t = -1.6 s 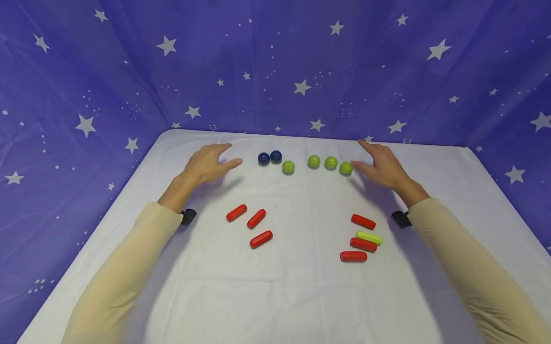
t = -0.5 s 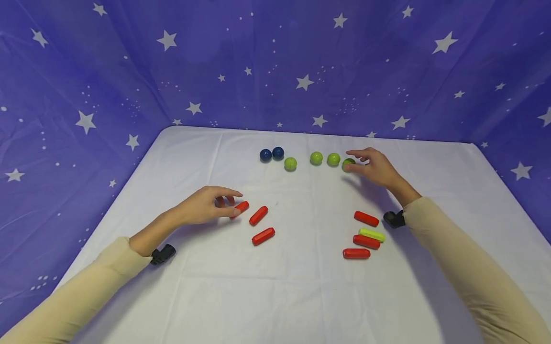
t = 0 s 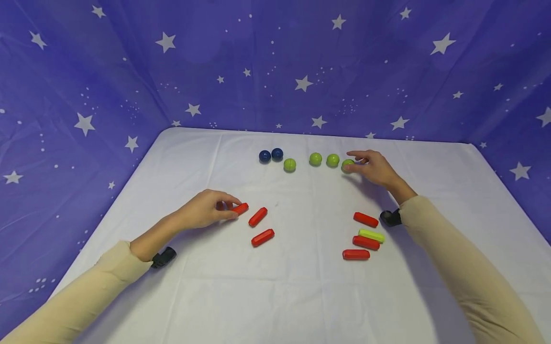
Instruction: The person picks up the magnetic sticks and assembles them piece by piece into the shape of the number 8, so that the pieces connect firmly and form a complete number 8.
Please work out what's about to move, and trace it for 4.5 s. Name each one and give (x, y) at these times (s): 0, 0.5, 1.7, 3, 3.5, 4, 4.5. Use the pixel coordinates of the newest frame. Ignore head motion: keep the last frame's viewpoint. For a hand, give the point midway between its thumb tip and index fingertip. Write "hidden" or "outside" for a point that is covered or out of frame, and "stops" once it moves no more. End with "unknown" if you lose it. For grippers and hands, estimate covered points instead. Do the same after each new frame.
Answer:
green magnetic ball: (348, 166) (348, 166) (349, 166) (313, 182) (312, 186) (312, 189) (313, 192)
right hand: (346, 161) (345, 162) (347, 164) (309, 183) (309, 187) (310, 189) (311, 191)

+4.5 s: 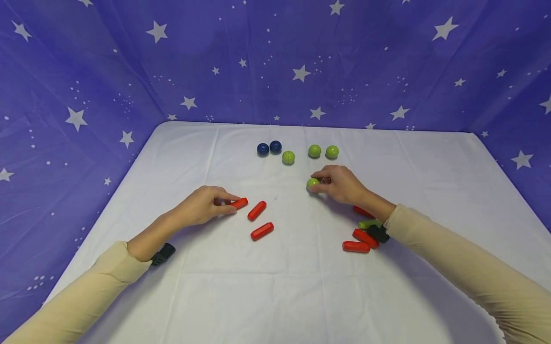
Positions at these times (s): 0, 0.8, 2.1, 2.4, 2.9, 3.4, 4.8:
red magnetic stick: (238, 204) (240, 196) (289, 177) (295, 180) stops
left hand: (235, 207) (235, 201) (286, 179) (291, 182) (293, 184) (292, 185) (276, 161)

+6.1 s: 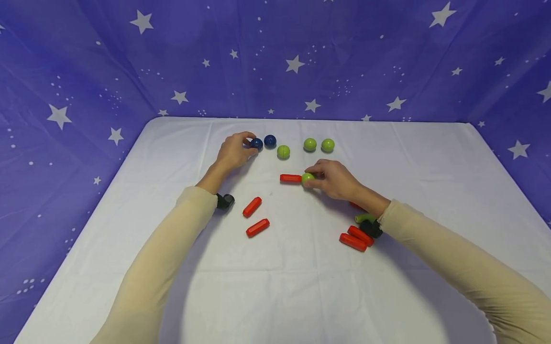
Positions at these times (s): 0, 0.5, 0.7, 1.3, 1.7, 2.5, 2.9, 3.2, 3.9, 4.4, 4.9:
dark blue magnetic ball: (257, 144) (257, 146) (257, 146) (258, 160) (266, 173) (271, 180) stops
left hand: (254, 143) (256, 145) (256, 145) (258, 160) (264, 173) (270, 180) (271, 180) (272, 180) (270, 179) (261, 197) (256, 208)

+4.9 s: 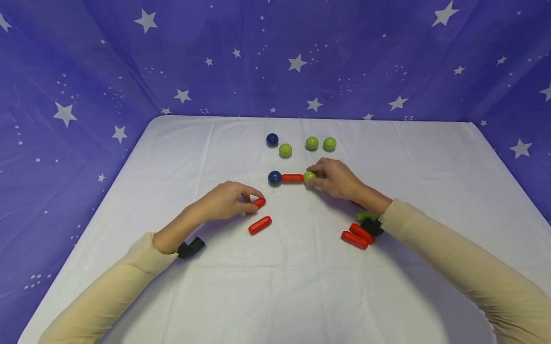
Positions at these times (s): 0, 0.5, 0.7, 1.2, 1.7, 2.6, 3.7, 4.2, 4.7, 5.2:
red magnetic stick: (256, 205) (257, 206) (259, 203) (267, 193) (268, 191) (274, 193) stops
left hand: (258, 205) (259, 205) (261, 202) (268, 191) (268, 188) (275, 189) (273, 187) (274, 171) (286, 145) (289, 144)

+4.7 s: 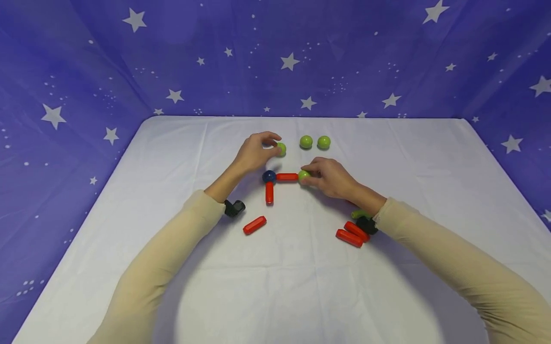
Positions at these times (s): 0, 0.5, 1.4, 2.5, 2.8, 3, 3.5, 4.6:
green magnetic ball: (280, 149) (282, 148) (285, 152) (265, 171) (267, 186) (267, 197) (269, 212) (269, 212)
left hand: (279, 144) (282, 143) (285, 150) (266, 172) (267, 187) (267, 199) (270, 213) (276, 201)

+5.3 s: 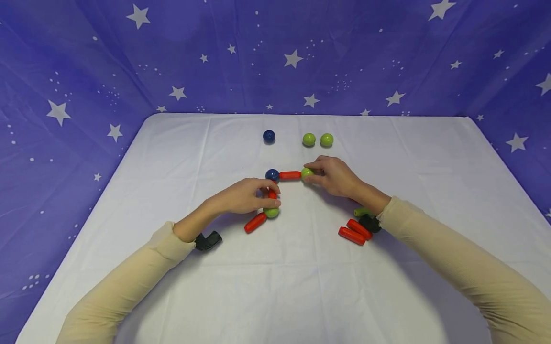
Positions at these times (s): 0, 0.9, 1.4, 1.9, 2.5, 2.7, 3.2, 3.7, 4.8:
right hand: (304, 174) (304, 174) (304, 174) (303, 174) (312, 169) (321, 174) (348, 190) (360, 199) (355, 197)

